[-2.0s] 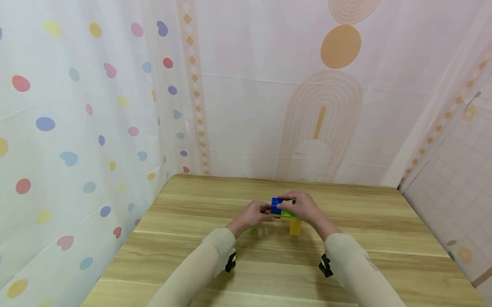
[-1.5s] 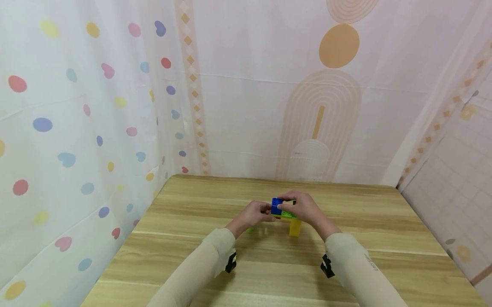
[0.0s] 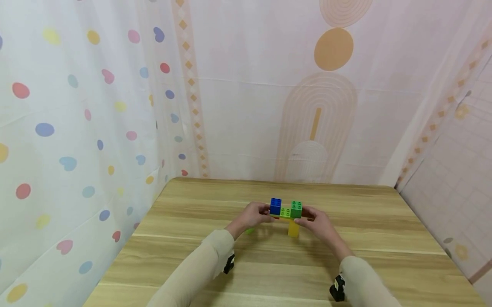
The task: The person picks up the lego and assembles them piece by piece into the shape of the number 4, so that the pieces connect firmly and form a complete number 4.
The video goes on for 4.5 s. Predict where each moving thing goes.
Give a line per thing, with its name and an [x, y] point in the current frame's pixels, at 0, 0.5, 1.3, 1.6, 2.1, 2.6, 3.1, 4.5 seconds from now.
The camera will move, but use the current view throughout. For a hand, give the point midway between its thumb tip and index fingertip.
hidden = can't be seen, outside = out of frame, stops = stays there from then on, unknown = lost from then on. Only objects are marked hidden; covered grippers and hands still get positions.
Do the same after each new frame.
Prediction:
small lime green lego brick: [249, 230] [249, 230] [249, 230] [249, 226] [248, 225] [248, 225] [248, 226] [247, 197]
left hand: [263, 214] [261, 213] [237, 213] [236, 220] [236, 224] [238, 226] [237, 228] [235, 198]

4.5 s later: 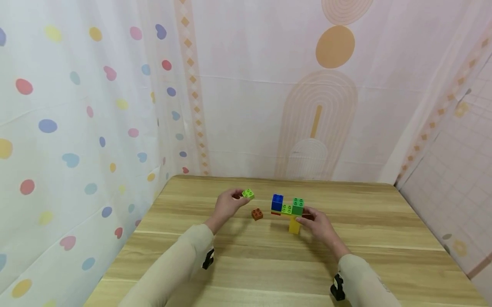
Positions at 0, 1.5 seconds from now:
small lime green lego brick: [248, 194] [295, 191]
left hand: [236, 195] [282, 192]

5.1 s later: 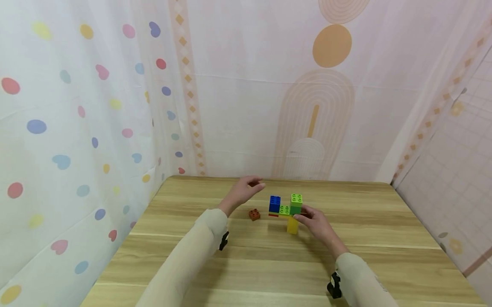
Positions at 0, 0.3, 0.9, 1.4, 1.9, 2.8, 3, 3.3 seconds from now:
small brown lego brick: [254, 214] [254, 214] [254, 214] [255, 212] [255, 213] [251, 203] [251, 197] [252, 188]
left hand: [252, 182] [244, 187] [241, 205] [243, 211] [244, 213] [240, 205] [240, 197] [241, 189]

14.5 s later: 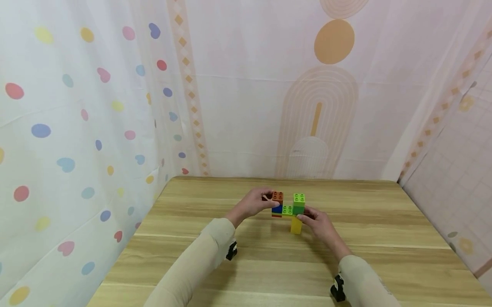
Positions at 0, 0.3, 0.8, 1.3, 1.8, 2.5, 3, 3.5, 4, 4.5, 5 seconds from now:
multicolored lego assembly with yellow stem: [289, 214] [289, 214] [289, 214] [289, 215] [290, 214] [284, 217] [279, 220] [276, 222] stops
small lime green lego brick: [299, 198] [299, 198] [300, 199] [300, 199] [300, 199] [290, 197] [285, 200] [282, 204] [281, 205] [281, 207] [280, 210]
small brown lego brick: [278, 197] [278, 197] [278, 197] [278, 197] [278, 197] [271, 197] [265, 200] [264, 203] [263, 204] [263, 205] [263, 208]
left hand: [267, 200] [268, 200] [268, 201] [267, 202] [264, 205] [256, 202] [252, 209] [251, 211] [250, 212] stops
right hand: [285, 209] [285, 209] [285, 210] [285, 211] [285, 211] [283, 210] [277, 215] [274, 218] [273, 219] stops

